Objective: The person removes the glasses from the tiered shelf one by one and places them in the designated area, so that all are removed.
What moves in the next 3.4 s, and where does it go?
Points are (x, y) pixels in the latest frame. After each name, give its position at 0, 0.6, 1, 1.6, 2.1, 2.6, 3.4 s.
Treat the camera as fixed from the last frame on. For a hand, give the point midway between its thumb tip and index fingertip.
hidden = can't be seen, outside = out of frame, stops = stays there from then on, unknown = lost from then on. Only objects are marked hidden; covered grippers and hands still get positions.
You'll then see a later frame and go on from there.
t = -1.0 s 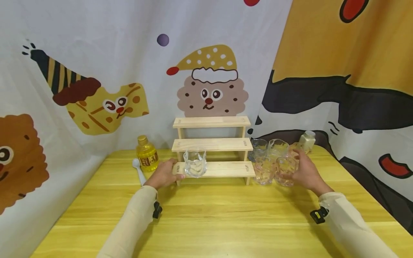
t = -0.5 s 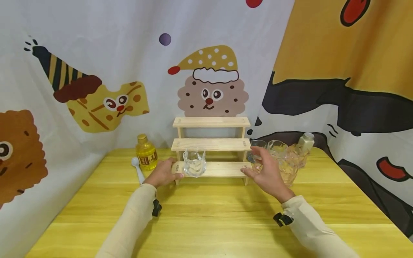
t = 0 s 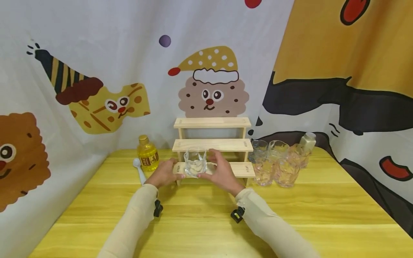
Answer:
clear colorless glass: (196, 163) (195, 163) (196, 163) (213, 169) (239, 180) (270, 190) (317, 187)
right hand: (204, 163) (195, 156) (197, 157) (215, 162) (239, 173) (271, 183) (318, 178)

